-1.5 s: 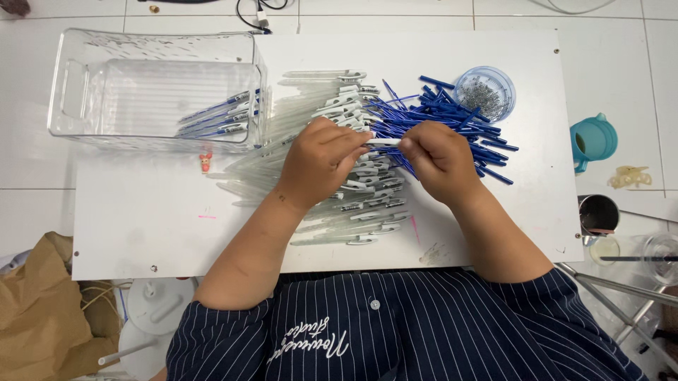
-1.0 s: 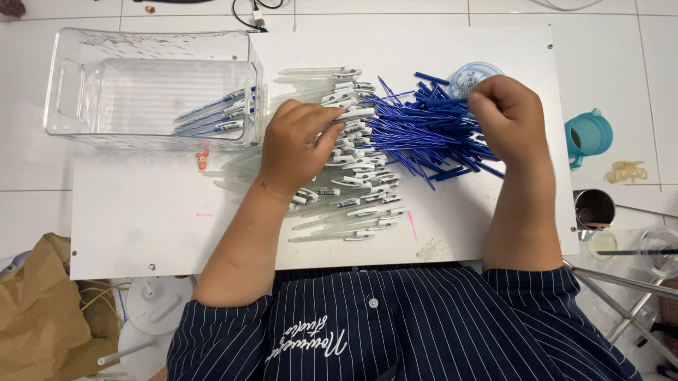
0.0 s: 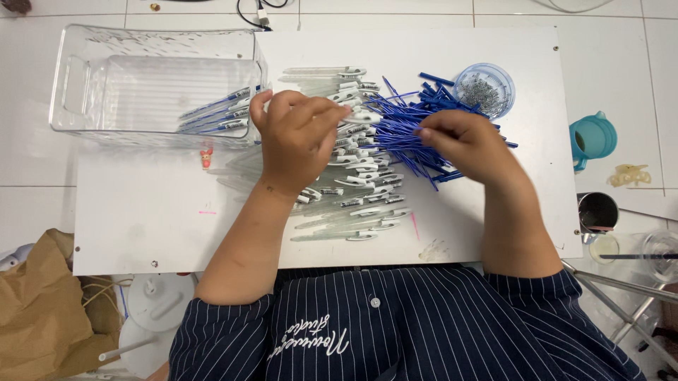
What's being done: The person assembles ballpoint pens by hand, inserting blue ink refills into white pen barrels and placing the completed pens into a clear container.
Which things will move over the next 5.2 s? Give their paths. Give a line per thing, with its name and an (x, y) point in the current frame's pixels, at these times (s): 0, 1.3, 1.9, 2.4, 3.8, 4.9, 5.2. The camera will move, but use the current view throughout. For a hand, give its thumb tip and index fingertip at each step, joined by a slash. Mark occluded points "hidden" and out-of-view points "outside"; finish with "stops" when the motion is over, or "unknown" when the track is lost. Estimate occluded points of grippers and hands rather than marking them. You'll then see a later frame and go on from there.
clear pen with white clip: (219, 104) (219, 104) (215, 103) (307, 86) (351, 129) (373, 150) (374, 162)
left hand: (330, 114)/(348, 113) (321, 129)/(328, 116) (221, 114)/(215, 100) (300, 99)/(303, 84) (341, 128)/(343, 135) (367, 143)/(373, 151) (382, 154)/(381, 163)
right hand: (420, 131)/(416, 129) (487, 86)/(484, 87) (480, 92)/(477, 88) (432, 114)/(429, 107) (488, 105)/(487, 129) (413, 118)/(397, 144) (399, 126)/(391, 155)

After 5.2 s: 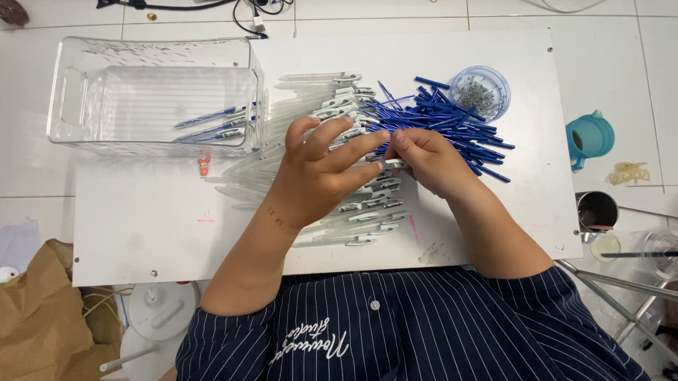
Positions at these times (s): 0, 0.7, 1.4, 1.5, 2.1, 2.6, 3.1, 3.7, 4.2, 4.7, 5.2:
clear pen with white clip: (369, 166) (327, 139) hidden hidden hidden hidden hidden hidden hidden hidden hidden
clear pen with white clip: (214, 115) (214, 115) (214, 115) (216, 113) (367, 127) (366, 133) (329, 110) (362, 134) (356, 131) (320, 103) (354, 111)
short blue pen tube: hidden hidden hidden hidden (407, 128) (404, 135) (468, 100) hidden hidden hidden hidden
left hand: (376, 157)/(375, 167) (319, 144)/(324, 133) (209, 98)/(212, 77) (202, 122)/(212, 106) (331, 136)/(354, 123) (338, 137)/(356, 130) (302, 114)/(320, 107) (338, 127)/(355, 126) (340, 129)/(356, 126) (303, 102)/(311, 99) (343, 126)/(341, 115)
right hand: (393, 129)/(386, 158) (481, 72)/(474, 84) (533, 56)/(502, 78) (519, 60)/(497, 82) (417, 128)/(407, 122) (415, 131)/(404, 139) (485, 91)/(478, 113) (461, 91)/(440, 119) (402, 130)/(393, 146) (435, 116)/(429, 128) (410, 136)/(408, 135)

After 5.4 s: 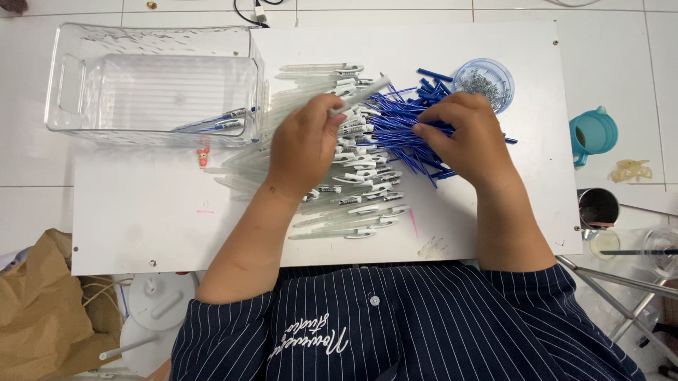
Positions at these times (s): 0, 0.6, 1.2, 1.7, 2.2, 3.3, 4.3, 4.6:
clear pen with white clip: (213, 120) (213, 120) (216, 114) (218, 110) (207, 65) (369, 138) (348, 137) (354, 141)
short blue pen tube: hidden hidden hidden hidden hidden (407, 135) (480, 124) (477, 119)
left hand: (341, 116)/(338, 105) (331, 117)/(333, 113) (289, 112)/(289, 99) (222, 130)/(224, 112) (231, 75)/(207, 80) (358, 145)/(375, 132) (352, 145)/(360, 119) (359, 149)/(365, 124)
right hand: (418, 126)/(420, 116) (441, 99)/(438, 99) (504, 78)/(498, 76) (493, 80)/(490, 85) (481, 80)/(477, 80) (412, 127)/(409, 138) (496, 125)/(489, 131) (488, 125)/(485, 115)

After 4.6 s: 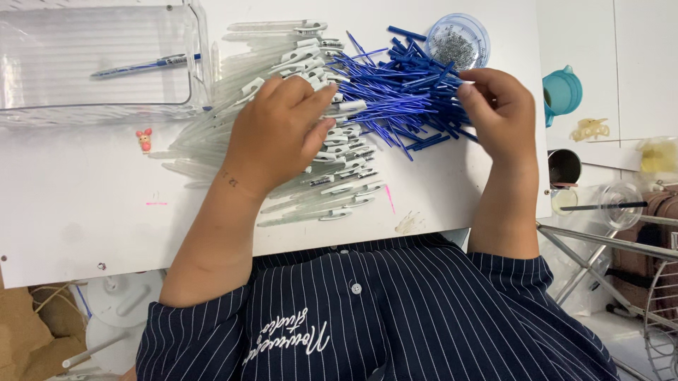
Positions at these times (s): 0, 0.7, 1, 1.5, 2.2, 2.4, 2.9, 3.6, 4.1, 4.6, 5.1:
clear pen with white clip: (321, 112) (311, 99) (337, 116) (329, 115) (322, 101) (316, 90) (307, 79) (313, 96) (342, 126) (243, 106) hidden
thin blue ink refill: hidden hidden (396, 106) (411, 87) hidden hidden hidden hidden hidden hidden hidden
left hand: (328, 121)/(332, 92) (308, 108)/(318, 78) (336, 118)/(344, 105) (327, 115)/(338, 109) (333, 109)/(335, 82) (318, 99)/(322, 75) (332, 104)/(316, 63) (325, 106)/(326, 71) (360, 121)/(362, 115) (254, 130)/(269, 101) (135, 68)/(145, 56)
right hand: (465, 88)/(461, 77) (430, 91)/(423, 88) (413, 99)/(410, 96) (418, 99)/(423, 77) (453, 53)/(454, 42) (466, 51)/(468, 40) (640, 291)/(363, 202) (476, 230)/(384, 184) (406, 95)/(355, 122) (394, 110)/(384, 103) (386, 117)/(384, 118)

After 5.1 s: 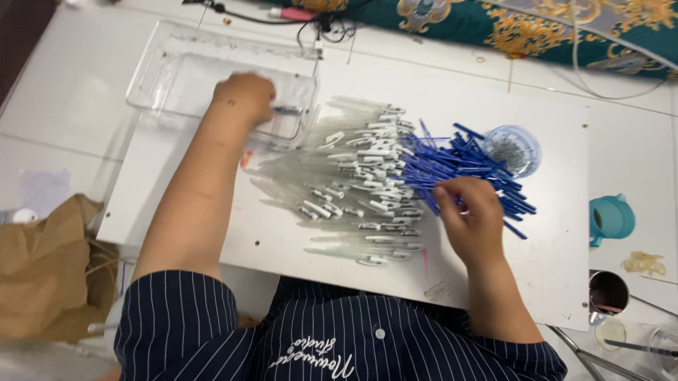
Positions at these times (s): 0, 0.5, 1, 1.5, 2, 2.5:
clear pen with white clip: (267, 108) (383, 132) (408, 174) (403, 176) (388, 150) (383, 145)
short blue pen tube: hidden hidden (441, 184) (436, 188) (498, 179) (529, 174)
left hand: (261, 110)/(269, 104) (369, 141)/(393, 131) (387, 173)/(411, 166) (388, 176)/(411, 172) (379, 156)/(393, 150) (376, 151)/(388, 143)
right hand: (440, 190)/(438, 190) (454, 187)/(461, 166) (441, 191)/(439, 183) (442, 189)/(436, 191) (523, 180)/(506, 192) (559, 173)/(546, 192)

